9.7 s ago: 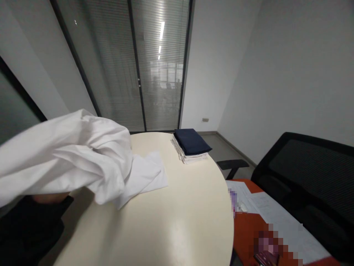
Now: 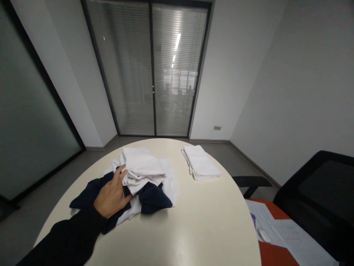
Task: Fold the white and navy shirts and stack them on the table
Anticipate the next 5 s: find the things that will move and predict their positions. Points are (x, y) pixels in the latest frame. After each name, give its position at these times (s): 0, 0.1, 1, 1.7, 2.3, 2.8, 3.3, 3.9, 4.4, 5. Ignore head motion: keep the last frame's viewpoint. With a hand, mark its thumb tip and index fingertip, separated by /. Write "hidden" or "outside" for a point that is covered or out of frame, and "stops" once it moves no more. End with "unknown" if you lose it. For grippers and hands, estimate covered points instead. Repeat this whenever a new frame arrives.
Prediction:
white shirt: (130, 211) (130, 211) hidden (78, 230) hidden hidden hidden hidden hidden hidden
navy shirt: (119, 198) (119, 198) hidden (67, 204) (67, 204) (67, 204) (67, 204) (67, 204) (62, 172) (133, 165)
white shirt: (141, 168) hidden hidden (84, 164) (84, 164) (84, 164) (84, 164) hidden hidden hidden
white shirt: (200, 163) (200, 163) (198, 160) (167, 142) (154, 194) hidden (77, 221) (124, 186) (122, 161) (113, 167)
white shirt: (168, 181) (168, 181) (168, 181) (168, 181) (168, 181) (168, 181) (168, 181) (161, 192) (151, 159) (152, 161)

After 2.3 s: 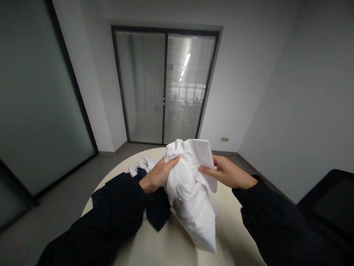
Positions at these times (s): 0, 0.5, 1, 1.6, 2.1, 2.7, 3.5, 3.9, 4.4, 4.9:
navy shirt: (130, 194) (130, 194) (130, 194) (130, 194) (113, 170) (159, 169) (116, 174) stops
white shirt: (192, 188) (201, 93) (155, 197) (152, 186) (147, 167) (144, 170) (135, 172) stops
white shirt: (185, 192) (185, 192) (185, 192) (178, 196) (168, 167) stops
left hand: (181, 156)/(183, 154) (214, 148)/(194, 116) (156, 135)/(162, 124) (143, 187)/(148, 171) (140, 168)/(141, 156) (127, 169)/(134, 157) (171, 177)/(173, 168) (173, 192)/(176, 183) stops

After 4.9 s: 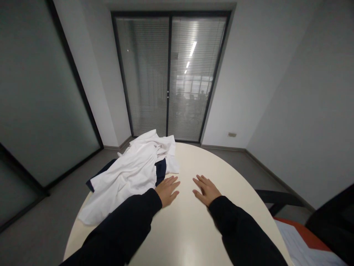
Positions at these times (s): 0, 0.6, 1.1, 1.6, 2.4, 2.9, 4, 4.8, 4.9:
white shirt: (131, 172) (131, 172) (143, 172) (135, 168) (166, 179) (180, 185) (195, 193) (198, 195) (198, 195)
left hand: (177, 192)/(180, 183) (177, 191)/(180, 182) (141, 148)/(133, 141) (162, 152)/(164, 149) (205, 214)/(210, 210) (165, 188)/(170, 182) (161, 166)/(161, 172) (159, 175)/(159, 173) (156, 169)/(156, 163)

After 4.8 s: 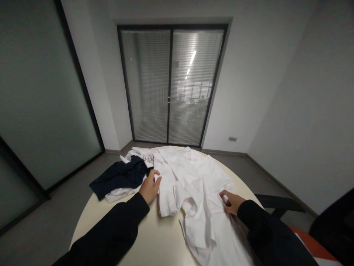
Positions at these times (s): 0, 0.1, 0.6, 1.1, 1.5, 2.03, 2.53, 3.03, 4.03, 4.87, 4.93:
white shirt: (119, 194) (119, 194) (138, 187) (146, 183) (136, 190) stops
white shirt: (196, 196) (196, 195) (198, 194) (197, 193) (199, 194) (194, 195) (192, 198) (187, 205) (197, 203) stops
left hand: (159, 177)/(159, 174) (157, 170)/(157, 165) (155, 172)/(156, 154) (153, 163)/(150, 150) (172, 197)/(167, 184) (155, 192)/(154, 195) (161, 203)/(164, 188) (150, 207)/(153, 192) (156, 190)/(146, 177) (175, 196)/(171, 200) (179, 199)/(177, 204)
right hand: (229, 209)/(221, 198) (233, 208)/(223, 198) (234, 205)/(226, 195) (233, 202)/(225, 194) (222, 207)/(221, 192) (234, 216)/(221, 196) (222, 217)/(212, 198) (217, 208)/(205, 192) (177, 224)/(176, 223) unknown

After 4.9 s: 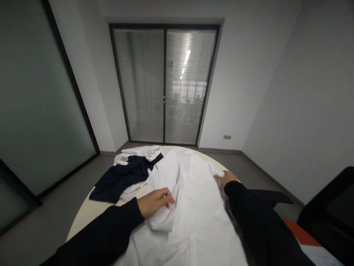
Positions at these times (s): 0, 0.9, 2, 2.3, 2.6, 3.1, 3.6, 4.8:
white shirt: (191, 203) (186, 197) (190, 194) (191, 194) (193, 198) (196, 203) (189, 203) (190, 206)
left hand: (174, 197)/(172, 202) (183, 182)/(182, 176) (184, 181)/(183, 171) (184, 181)/(184, 171) (184, 180)/(182, 171) (186, 183)/(182, 170) (167, 203)/(172, 187) (150, 239)/(161, 218)
right hand: (216, 176)/(219, 173) (194, 168)/(197, 168) (204, 159)/(206, 158) (204, 165)/(209, 167) (216, 166)/(219, 161) (226, 173)/(226, 169) (198, 197)/(197, 184) (236, 188)/(234, 184)

